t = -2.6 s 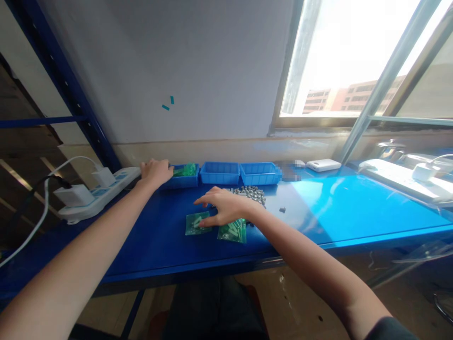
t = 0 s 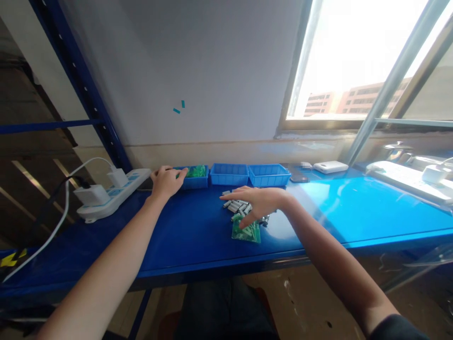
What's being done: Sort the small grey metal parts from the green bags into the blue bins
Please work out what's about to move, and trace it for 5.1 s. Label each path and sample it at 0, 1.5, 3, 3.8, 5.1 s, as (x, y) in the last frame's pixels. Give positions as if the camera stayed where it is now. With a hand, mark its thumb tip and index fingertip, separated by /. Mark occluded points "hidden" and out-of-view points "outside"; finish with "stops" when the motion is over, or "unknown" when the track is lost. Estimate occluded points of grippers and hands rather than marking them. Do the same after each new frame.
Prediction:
small green plastic bag of parts: (246, 230) (182, 169) hidden hidden hidden
small grey metal cylinder: hidden hidden hidden (206, 169) (222, 177)
left hand: (187, 171)/(185, 177) (180, 169)/(181, 163) (253, 190)/(254, 187) (209, 170)/(200, 172) (223, 179)/(218, 173)
right hand: (239, 228)/(219, 200) (226, 173)/(229, 181) (248, 202)/(248, 188) (236, 177)/(243, 177) (227, 186)/(223, 179)

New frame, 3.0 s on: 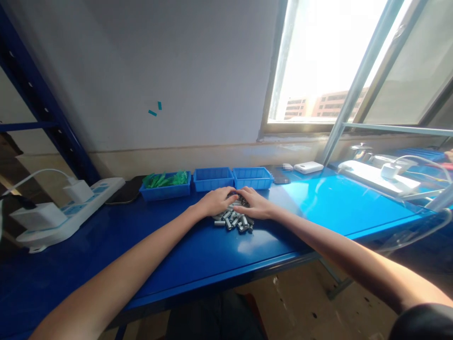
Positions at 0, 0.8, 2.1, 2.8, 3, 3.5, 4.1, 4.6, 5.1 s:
small grey metal cylinder: hidden (187, 176) (204, 184) hidden hidden hidden hidden hidden hidden
left hand: (238, 196)/(239, 192) (190, 177)/(181, 179) (206, 186)/(200, 180) (214, 205)/(216, 204) (213, 203)/(216, 203) (208, 203)/(208, 205) (209, 198)/(211, 190) (204, 182)/(206, 185) (207, 202)/(202, 201)
right hand: (233, 209)/(233, 193) (221, 183)/(228, 181) (210, 194)/(206, 187) (228, 177)/(226, 182) (223, 190)/(216, 184) (217, 206)/(215, 206) (209, 194)/(210, 197) (209, 191)/(206, 184) (223, 173)/(225, 168)

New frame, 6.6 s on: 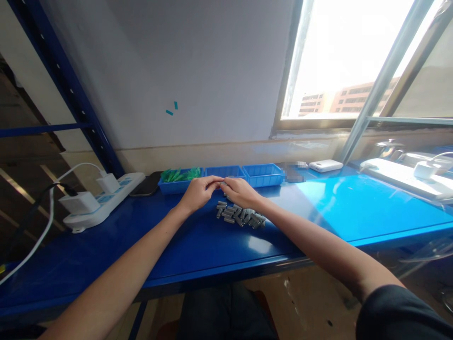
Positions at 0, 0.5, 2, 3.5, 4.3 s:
small grey metal cylinder: hidden (221, 182) (220, 183) (235, 155) hidden
left hand: (219, 183)/(225, 182) (220, 184)/(222, 182) (219, 188)/(222, 184) (220, 187)/(222, 176) (221, 208)/(229, 205)
right hand: (221, 184)/(224, 192) (221, 185)/(224, 191) (222, 188)/(222, 187) (236, 161)/(235, 158) (224, 192)/(223, 189)

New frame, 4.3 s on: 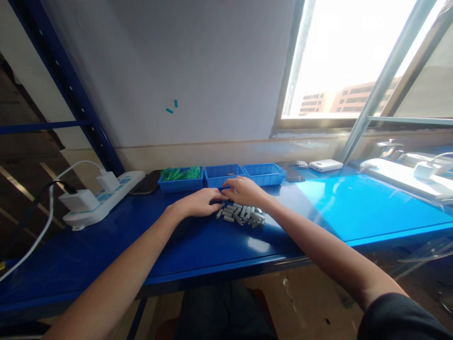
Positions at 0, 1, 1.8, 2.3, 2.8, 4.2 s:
left hand: (221, 207)/(229, 204) (220, 187)/(224, 188) (223, 187)/(219, 185) (223, 194)/(220, 191) (218, 187)/(220, 185) (212, 177)/(213, 183)
right hand: (224, 192)/(223, 189) (224, 190)/(224, 195) (220, 196)/(223, 201) (219, 197)/(223, 202) (223, 189)/(221, 181) (217, 187)/(207, 185)

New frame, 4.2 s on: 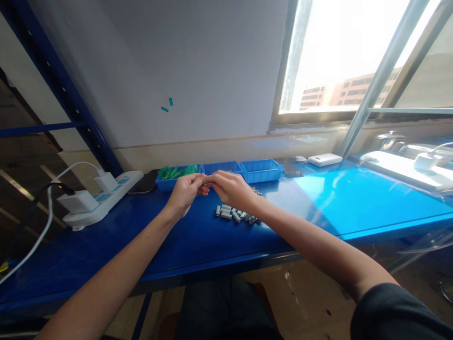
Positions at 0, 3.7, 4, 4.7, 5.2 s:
small grey metal cylinder: hidden hidden hidden (224, 187) (232, 164)
right hand: (213, 184)/(203, 183) (252, 219)/(245, 209) (237, 204)/(232, 199) (226, 191)/(224, 187) (235, 164)/(234, 164)

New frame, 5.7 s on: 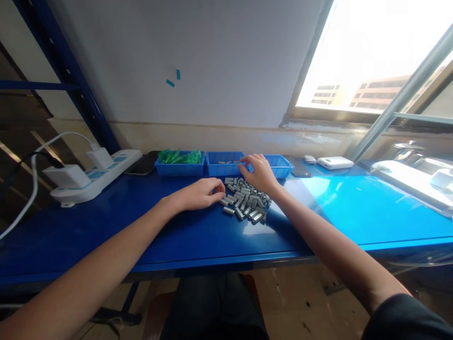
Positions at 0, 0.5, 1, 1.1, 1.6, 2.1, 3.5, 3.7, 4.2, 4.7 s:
small grey metal cylinder: hidden (225, 202) (224, 187) (224, 185) (223, 176) hidden hidden hidden hidden hidden
small grey metal cylinder: hidden hidden hidden hidden hidden hidden (225, 177) (227, 175) (246, 157) hidden
left hand: (227, 197)/(225, 197) (225, 204)/(223, 203) (225, 189)/(222, 189) (224, 185)/(221, 188) (221, 174)/(222, 188) (228, 188)/(231, 187) (230, 181)/(222, 178) (227, 177)/(221, 176) (229, 185)/(228, 189) (227, 188)/(222, 194)
right hand: (241, 168)/(241, 166) (240, 170)/(242, 163) (242, 169)/(243, 168) (242, 169)/(242, 167) (225, 177)/(226, 178) (247, 163)/(245, 159) (230, 175)/(231, 183) (232, 173)/(231, 182) (242, 161)/(240, 159) (225, 185)/(225, 176)

